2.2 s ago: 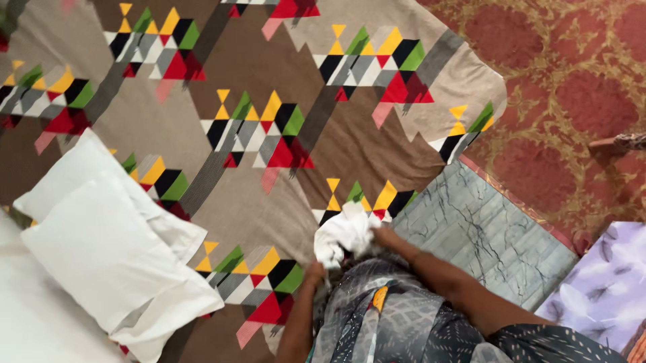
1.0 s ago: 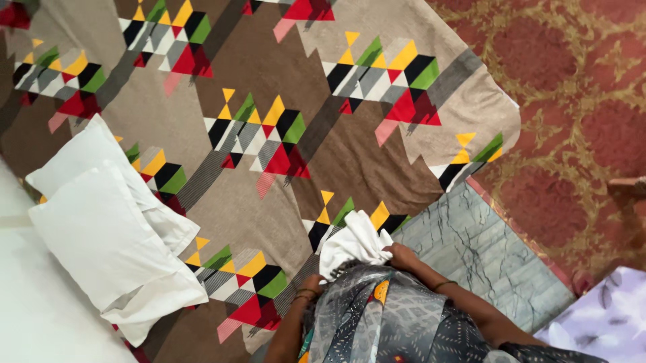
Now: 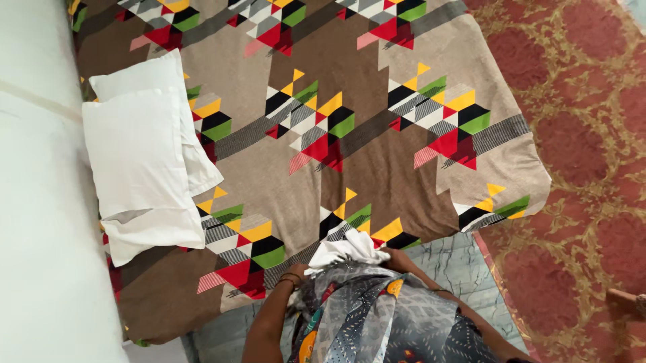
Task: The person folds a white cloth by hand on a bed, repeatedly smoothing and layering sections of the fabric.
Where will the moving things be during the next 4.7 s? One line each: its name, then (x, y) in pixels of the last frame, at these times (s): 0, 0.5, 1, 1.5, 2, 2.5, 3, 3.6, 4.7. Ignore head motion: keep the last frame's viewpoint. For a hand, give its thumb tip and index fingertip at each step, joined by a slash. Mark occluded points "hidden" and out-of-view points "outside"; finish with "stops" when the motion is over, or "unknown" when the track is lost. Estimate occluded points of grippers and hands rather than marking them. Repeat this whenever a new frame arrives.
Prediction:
white cloth: (349, 251) (371, 174) (336, 255) (396, 204) (397, 211) (473, 120) (420, 212) (478, 104) (437, 160)
left hand: (313, 278)/(316, 269) (337, 204)/(341, 195) (312, 262)/(307, 267) (371, 214)/(376, 201) (379, 226)/(377, 216) (425, 154)/(428, 138) (396, 221)/(394, 220) (434, 153)/(436, 134) (416, 188)/(418, 170)
right hand: (376, 262)/(373, 244) (396, 204)/(402, 189) (361, 254)/(357, 239) (419, 201)/(422, 188) (421, 221)/(417, 206) (510, 153)/(516, 134) (446, 225)/(437, 211) (504, 141)/(510, 124) (442, 191)/(444, 172)

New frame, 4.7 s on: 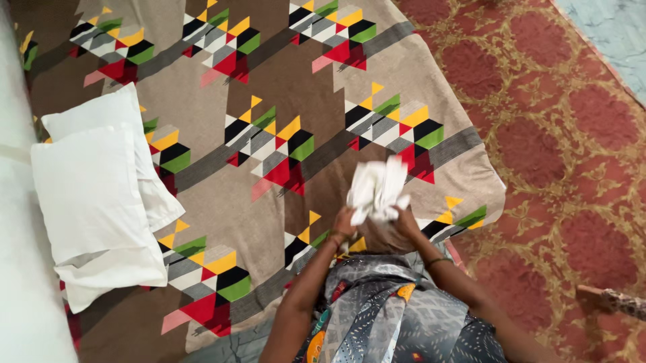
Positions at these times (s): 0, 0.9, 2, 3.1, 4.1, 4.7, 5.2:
white cloth: (378, 190) (360, 238) (397, 227) (403, 200) (394, 205) (346, 209) (334, 210)
left hand: (361, 220)/(361, 201) (356, 240)/(348, 227) (370, 235)/(373, 230) (365, 207)/(373, 195) (356, 227)/(358, 213) (323, 227)/(318, 221) (303, 232)/(297, 221)
right hand: (386, 220)/(386, 201) (382, 249)/(372, 235) (420, 233)/(417, 221) (438, 205)/(435, 189) (433, 201)/(426, 186) (377, 216)/(364, 203) (370, 188)/(361, 175)

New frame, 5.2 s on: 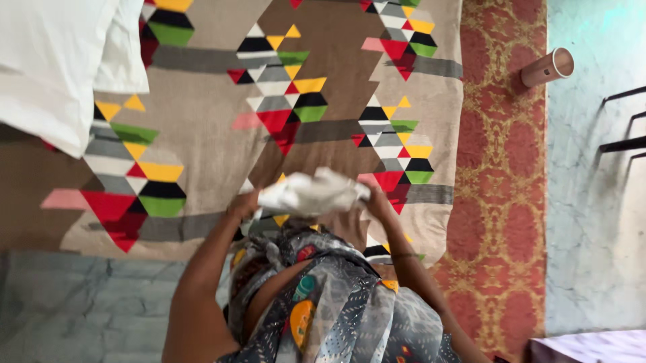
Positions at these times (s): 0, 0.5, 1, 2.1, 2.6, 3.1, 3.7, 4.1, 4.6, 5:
white cloth: (313, 194) (287, 177) (293, 146) (289, 123) (287, 207) (284, 207) (230, 185) (208, 144) (202, 157) (193, 122)
left hand: (268, 197)/(268, 182) (263, 198)/(261, 191) (255, 160)/(244, 144) (245, 154)/(246, 143) (243, 230)/(247, 221) (245, 205)/(250, 194) (194, 195)/(193, 177) (148, 141)/(145, 125) (168, 167)/(172, 156) (120, 123)/(122, 108)
right hand: (359, 196)/(358, 178) (307, 201)/(310, 182) (346, 157)/(342, 139) (319, 171)/(313, 152) (322, 230)/(321, 216) (308, 224)/(307, 208) (251, 214)/(249, 197) (257, 154)/(260, 137) (209, 183)/(208, 168) (238, 135)/(240, 114)

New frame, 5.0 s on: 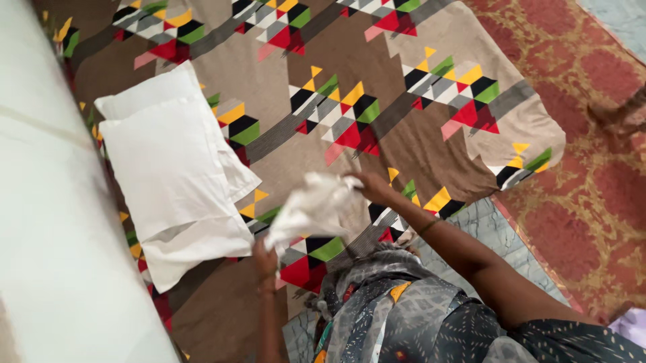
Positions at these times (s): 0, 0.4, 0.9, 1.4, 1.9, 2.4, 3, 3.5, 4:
white cloth: (315, 208) (314, 229) (317, 267) (288, 250) (369, 219) (381, 219) (425, 132) (422, 215) (452, 107)
left hand: (273, 242)/(267, 231) (307, 263)/(296, 253) (285, 305)/(280, 296) (288, 293)/(285, 285) (323, 241)/(314, 231) (381, 245)/(371, 233) (382, 164)/(378, 157) (417, 241)/(414, 237) (413, 154)/(411, 137)
right hand: (351, 193)/(342, 178) (336, 252)/(328, 237) (336, 235)/(324, 225) (329, 253)/(315, 245) (414, 203)/(407, 186) (401, 236)/(389, 223) (466, 137)/(465, 122) (442, 228)/(426, 219) (496, 127)/(493, 108)

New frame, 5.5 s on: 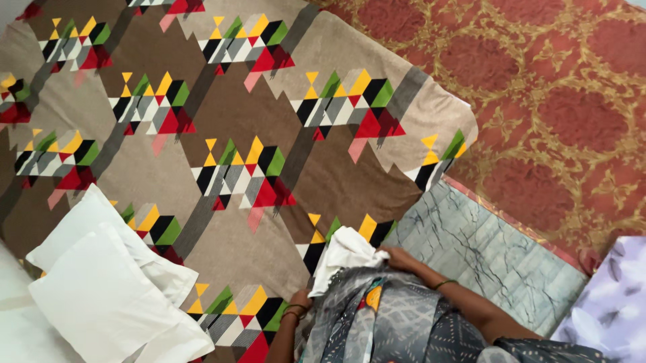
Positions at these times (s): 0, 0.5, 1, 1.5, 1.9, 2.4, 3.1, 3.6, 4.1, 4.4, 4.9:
white cloth: (345, 255) (344, 211) (358, 237) (382, 147) (403, 227) (389, 99) (415, 66) (391, 176) (423, 40) (392, 131) (380, 133)
left hand: (316, 296)/(318, 291) (331, 247)/(330, 237) (328, 276)/(323, 266) (371, 189)/(372, 174) (373, 250)/(371, 242) (374, 150)/(374, 140) (378, 113)/(373, 99) (384, 188)/(382, 183) (386, 84)/(388, 71) (375, 150)/(372, 141) (345, 136)/(342, 128)
right hand: (379, 264)/(368, 253) (375, 225)/(362, 213) (382, 217)/(374, 207) (409, 161)/(407, 143) (431, 214)/(416, 207) (425, 121)/(418, 106) (460, 73)/(453, 56) (412, 183)/(402, 178) (457, 61)/(463, 46) (406, 146)/(405, 136) (429, 113)/(418, 104)

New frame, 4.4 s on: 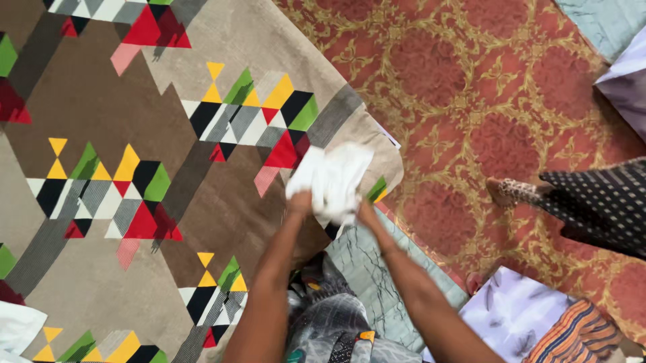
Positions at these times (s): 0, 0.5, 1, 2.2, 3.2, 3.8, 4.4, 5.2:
white cloth: (332, 180) (315, 196) (287, 171) (293, 257) (287, 332) (262, 266) (295, 313) (330, 293)
left hand: (308, 199)/(307, 185) (272, 188)/(269, 173) (275, 210)/(275, 202) (282, 300)/(280, 293) outside/(271, 359) (236, 309)/(235, 295) (253, 339)/(251, 323) (294, 326)/(300, 308)
right hand: (344, 209)/(345, 194) (377, 187)/(367, 172) (305, 198)/(301, 183) (332, 278)/(321, 270) (328, 343)/(316, 329) (304, 288)/(290, 277) (340, 306)/(323, 295) (370, 284)/(354, 275)

